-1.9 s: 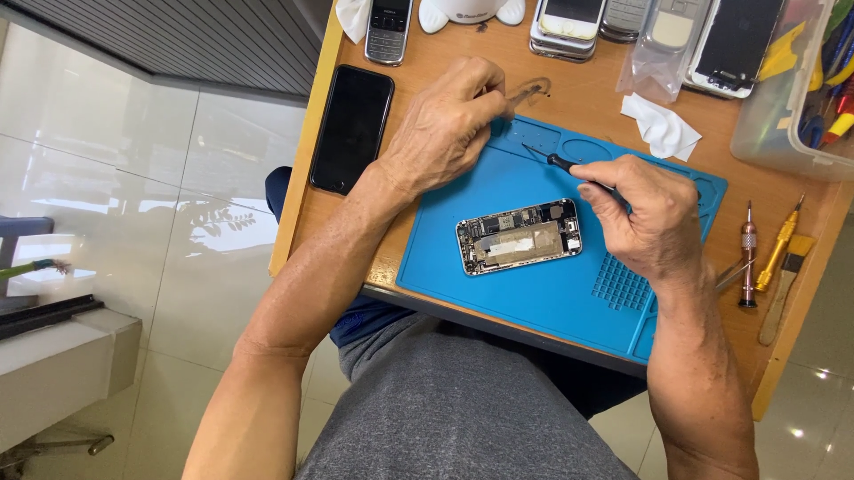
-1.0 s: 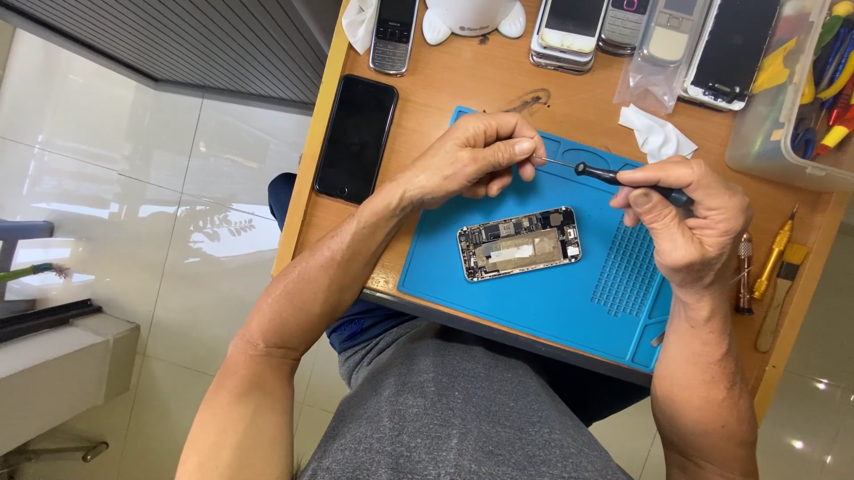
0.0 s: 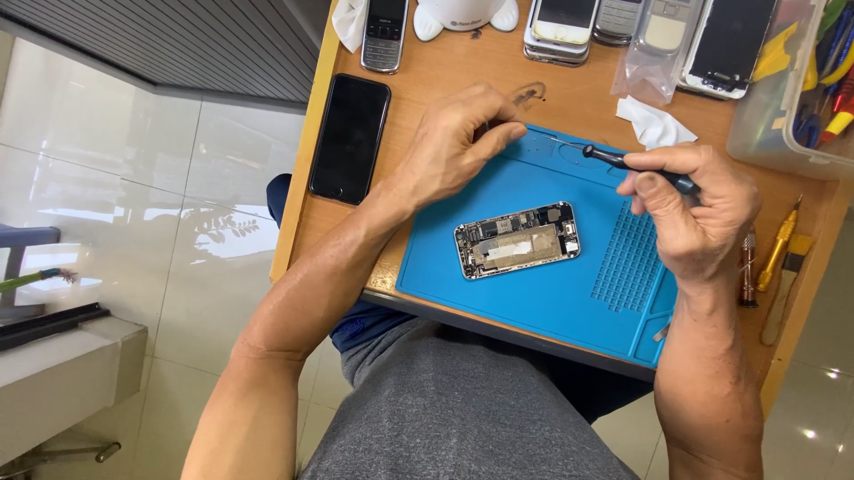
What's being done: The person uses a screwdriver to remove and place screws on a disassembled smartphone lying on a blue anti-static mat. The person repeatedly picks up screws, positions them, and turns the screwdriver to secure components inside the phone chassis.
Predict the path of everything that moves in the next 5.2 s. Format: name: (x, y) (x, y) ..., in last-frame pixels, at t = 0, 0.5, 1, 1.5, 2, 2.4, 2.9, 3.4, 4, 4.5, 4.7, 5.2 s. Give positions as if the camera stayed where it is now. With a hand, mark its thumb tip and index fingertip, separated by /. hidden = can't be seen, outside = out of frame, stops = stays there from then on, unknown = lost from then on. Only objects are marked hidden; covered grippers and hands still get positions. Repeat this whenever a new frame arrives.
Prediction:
black precision screwdriver: (622, 161) (609, 155) (602, 155) (602, 157) (599, 158) (599, 158) (593, 162) (594, 166) stops
left hand: (520, 128)/(515, 133) (505, 127)/(502, 118) (477, 122)/(496, 120) (494, 147)/(522, 143) (449, 91)/(472, 88) (465, 113)/(483, 117) (507, 133)/(509, 124) (519, 136)/(519, 142) stops
right hand: (640, 169)/(635, 162) (623, 166)/(617, 155) (615, 165)/(610, 155) (611, 170)/(606, 156) (610, 170)/(605, 158) (611, 170)/(605, 158) (602, 174)/(599, 162) (606, 177)/(602, 170) (607, 180)/(602, 170) (613, 188)/(613, 174) stops

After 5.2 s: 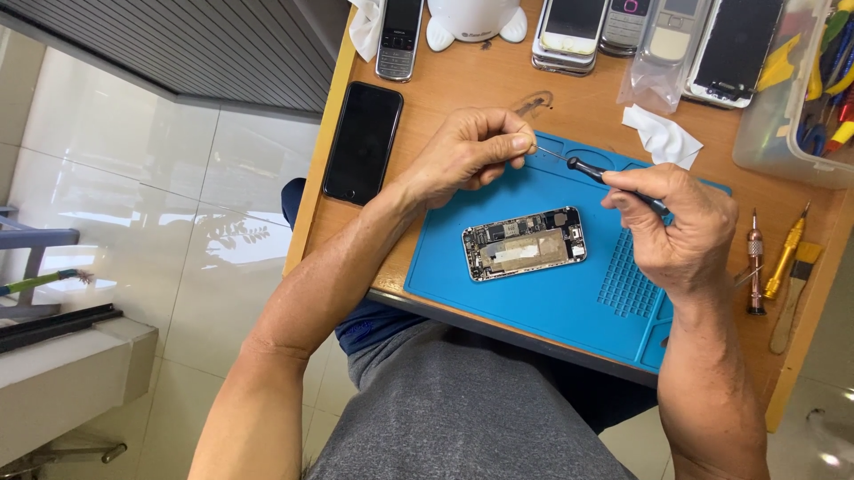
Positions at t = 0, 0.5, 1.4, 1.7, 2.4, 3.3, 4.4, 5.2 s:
black precision screwdriver: (603, 175) (608, 170) (607, 172) (608, 175) (608, 176) (606, 175) (605, 173) (619, 214)
left hand: (530, 139)/(528, 148) (524, 129)/(530, 148) (529, 138)/(521, 153) (531, 142)/(521, 156) (530, 141)/(526, 157) (531, 138)/(525, 154) (529, 135)/(526, 154) (507, 287)/(495, 235)
right hand: (616, 190)/(613, 177) (621, 180)/(618, 169) (623, 180)/(619, 170) (623, 181)/(618, 173) (624, 182)/(617, 177) (620, 182)/(615, 175) (619, 182)/(614, 175) (635, 209)/(624, 208)

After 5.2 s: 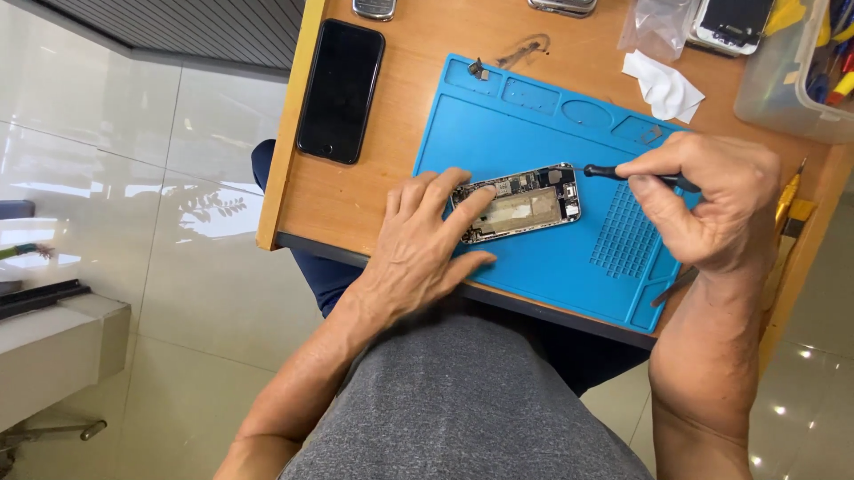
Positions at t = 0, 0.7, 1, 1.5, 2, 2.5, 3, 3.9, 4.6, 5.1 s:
black precision screwdriver: (618, 173) (598, 184) (594, 182) (594, 184) (596, 187) (619, 165) (621, 166) (614, 171) stops
left hand: (499, 253)/(487, 197) (479, 231)/(479, 192) (479, 232)/(479, 191) (478, 233)/(479, 192) (482, 230)/(480, 194) (515, 159)/(524, 162) (523, 154)/(531, 162) (517, 149)/(523, 163) stops
right hand: (636, 168)/(624, 168) (610, 178)/(595, 186) (610, 177)/(593, 185) (607, 177)/(591, 187) (606, 181)/(596, 187) (643, 160)/(632, 160) (647, 161)/(636, 161) (638, 170)/(628, 168) (632, 168)/(623, 167) (615, 170)/(608, 153)

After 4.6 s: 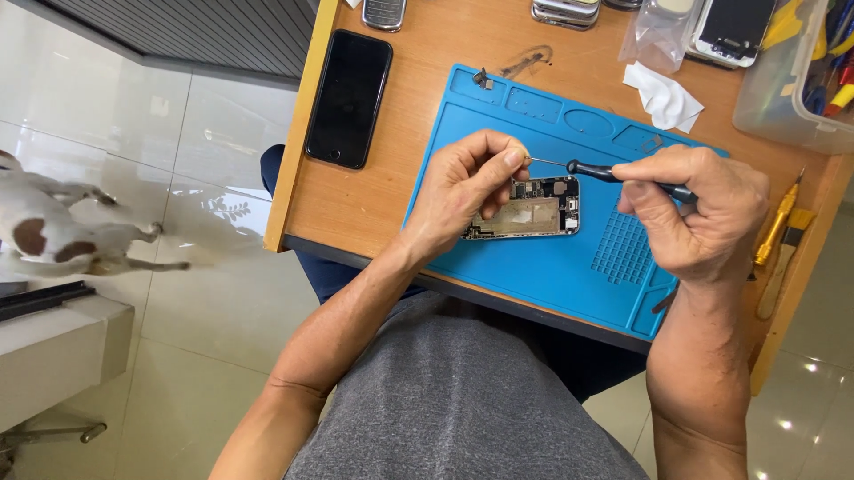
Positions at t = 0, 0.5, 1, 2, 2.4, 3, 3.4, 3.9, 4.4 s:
black precision screwdriver: (610, 173) (613, 170) (608, 166) (617, 170) (615, 170) (614, 172) (627, 201) (606, 210) (604, 208)
left hand: (517, 154)/(520, 167) (517, 154)/(523, 164) (512, 151)/(522, 166) (518, 153)/(522, 170) (519, 155)/(522, 171) (511, 153)/(522, 166) (497, 242)/(504, 169) (484, 226)/(493, 172) (483, 224)/(492, 171)
right hand: (631, 173)/(622, 172) (614, 174)/(607, 159) (612, 165)/(618, 153) (624, 167)/(631, 159) (624, 168)/(632, 160) (622, 172)/(631, 162) (631, 201)/(640, 195) (610, 208)/(615, 205) (607, 207)/(612, 202)

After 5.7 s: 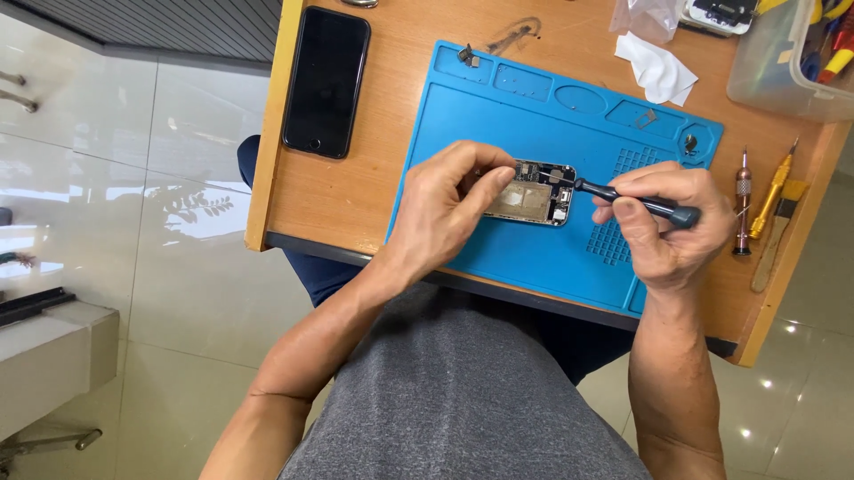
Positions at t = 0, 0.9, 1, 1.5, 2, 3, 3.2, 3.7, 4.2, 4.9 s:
black precision screwdriver: (614, 195) (620, 201) (621, 201) (625, 205) (625, 205) (590, 208) (589, 207) (589, 206) (587, 201) (582, 171)
left hand: (507, 173)/(511, 170) (531, 170)/(534, 180) (531, 169)/(533, 181) (533, 174)/(534, 187) (534, 174)/(535, 187) (503, 211)/(491, 155) stops
right hand: (620, 201)/(626, 189) (628, 209)/(633, 194) (629, 209)/(631, 194) (632, 212)/(639, 197) (632, 212)/(639, 197) (584, 209)/(593, 203) (583, 206)/(590, 201) (582, 203)/(589, 199) (577, 195)/(585, 193) (573, 165)/(586, 167)

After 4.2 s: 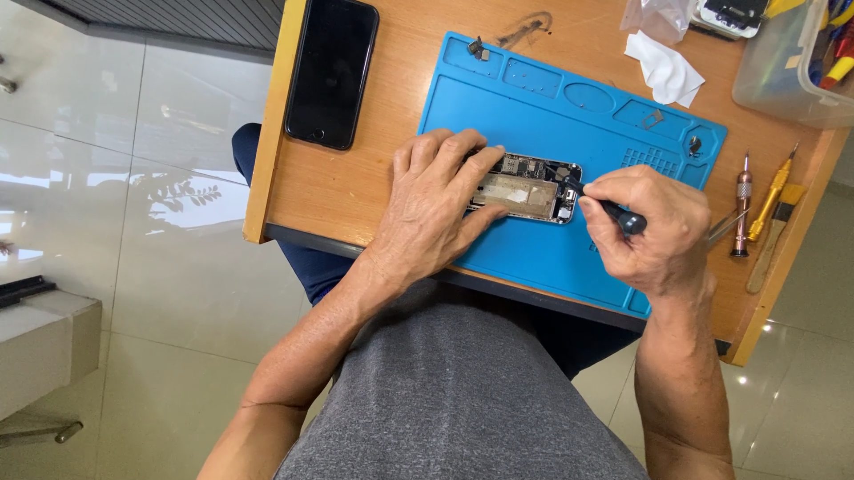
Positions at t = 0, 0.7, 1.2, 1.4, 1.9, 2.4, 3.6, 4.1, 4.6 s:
black precision screwdriver: (595, 199) (591, 168) (601, 187) (602, 187) (611, 164) (615, 180) (615, 216) stops
left hand: (510, 207)/(500, 151) (507, 209)/(498, 153) (507, 208)/(497, 153) (508, 210)/(497, 153) (509, 218)/(497, 153) (511, 185)/(505, 160) (514, 170)/(526, 176) (518, 173)/(529, 181) (520, 174)/(530, 184)
right hand: (585, 192)/(593, 190) (581, 162)/(595, 164) (583, 202)/(589, 184) (594, 203)/(591, 190) (609, 177)/(611, 157) (612, 185)/(616, 173) (619, 219)/(625, 210) (613, 221)/(619, 212) (619, 215)/(622, 208)

